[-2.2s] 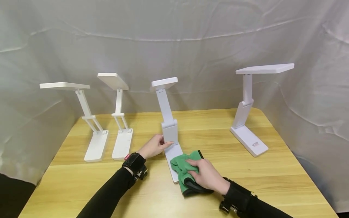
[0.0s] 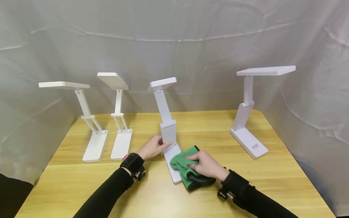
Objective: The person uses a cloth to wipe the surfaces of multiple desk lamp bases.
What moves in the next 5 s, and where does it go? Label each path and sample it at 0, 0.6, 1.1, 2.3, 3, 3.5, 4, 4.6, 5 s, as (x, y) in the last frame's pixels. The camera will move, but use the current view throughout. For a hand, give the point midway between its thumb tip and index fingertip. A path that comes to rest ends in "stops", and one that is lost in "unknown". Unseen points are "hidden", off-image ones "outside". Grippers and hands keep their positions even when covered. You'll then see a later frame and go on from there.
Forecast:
green cloth with black trim: (187, 168) (188, 172) (183, 164) (181, 158) (181, 159) (182, 161) (188, 175) (188, 175) (180, 159)
right hand: (187, 162) (187, 165) (183, 160) (181, 154) (181, 156) (182, 157) (186, 169) (187, 168) (180, 155)

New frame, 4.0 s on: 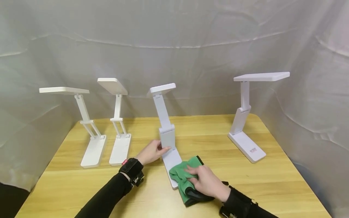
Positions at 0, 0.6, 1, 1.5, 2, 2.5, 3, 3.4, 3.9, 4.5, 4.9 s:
green cloth with black trim: (187, 180) (187, 179) (179, 163) (186, 178) (182, 177) (184, 177) (198, 168) (199, 162) (183, 160) (189, 165) (180, 163)
right hand: (185, 173) (186, 172) (180, 160) (182, 175) (177, 179) (177, 178) (193, 175) (193, 169) (175, 167) (183, 164) (173, 159)

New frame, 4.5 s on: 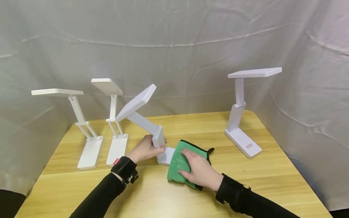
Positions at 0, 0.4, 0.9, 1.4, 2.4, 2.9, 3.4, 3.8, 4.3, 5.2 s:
green cloth with black trim: (187, 163) (178, 161) (191, 164) (184, 162) (178, 163) (180, 163) (199, 165) (180, 161) (187, 162) (180, 160)
right hand: (181, 162) (170, 158) (182, 164) (175, 164) (168, 166) (169, 168) (188, 165) (171, 162) (178, 162) (171, 160)

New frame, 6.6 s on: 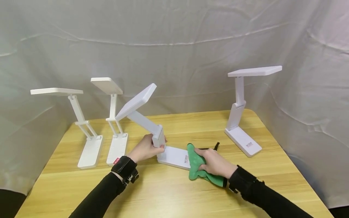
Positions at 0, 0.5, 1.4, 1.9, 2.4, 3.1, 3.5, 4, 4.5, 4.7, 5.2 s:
green cloth with black trim: (203, 166) (202, 164) (199, 176) (194, 171) (185, 161) (184, 164) (194, 178) (189, 167) (184, 160) (190, 166) (185, 162)
right hand: (196, 159) (193, 159) (190, 171) (186, 171) (179, 156) (179, 156) (186, 167) (181, 159) (178, 153) (182, 159) (179, 156)

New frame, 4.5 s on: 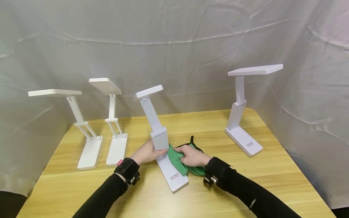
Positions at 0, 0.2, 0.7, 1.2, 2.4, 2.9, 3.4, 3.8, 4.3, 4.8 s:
green cloth with black trim: (184, 160) (190, 167) (186, 162) (193, 184) (191, 178) (187, 164) (194, 169) (191, 163) (182, 159) (177, 153)
left hand: (167, 145) (167, 144) (167, 145) (167, 144) (165, 144) (163, 143) (163, 138) stops
right hand: (178, 154) (182, 159) (179, 156) (184, 176) (179, 168) (177, 170) (179, 173) (181, 162) (175, 165) (168, 160)

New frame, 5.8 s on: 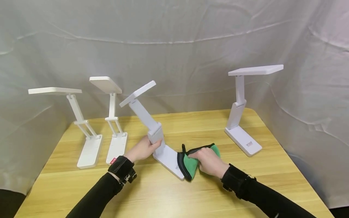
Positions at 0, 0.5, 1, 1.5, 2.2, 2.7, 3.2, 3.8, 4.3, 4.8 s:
green cloth with black trim: (195, 161) (190, 174) (200, 157) (199, 160) (196, 161) (197, 159) (198, 158) (222, 151) (231, 153) (231, 149)
pale lavender folding desk lamp: (156, 134) (155, 135) (154, 134) (149, 129) (144, 119) stops
pale lavender folding desk lamp: (237, 111) (237, 111) (237, 111) (237, 111) (237, 111) (237, 111) (237, 111) (237, 111) (239, 111) (217, 119)
left hand: (163, 138) (157, 139) (165, 168) (163, 168) (157, 156) (158, 156) (162, 152) (225, 111) (241, 103) (218, 114)
right hand: (195, 158) (188, 172) (199, 154) (197, 157) (194, 158) unknown

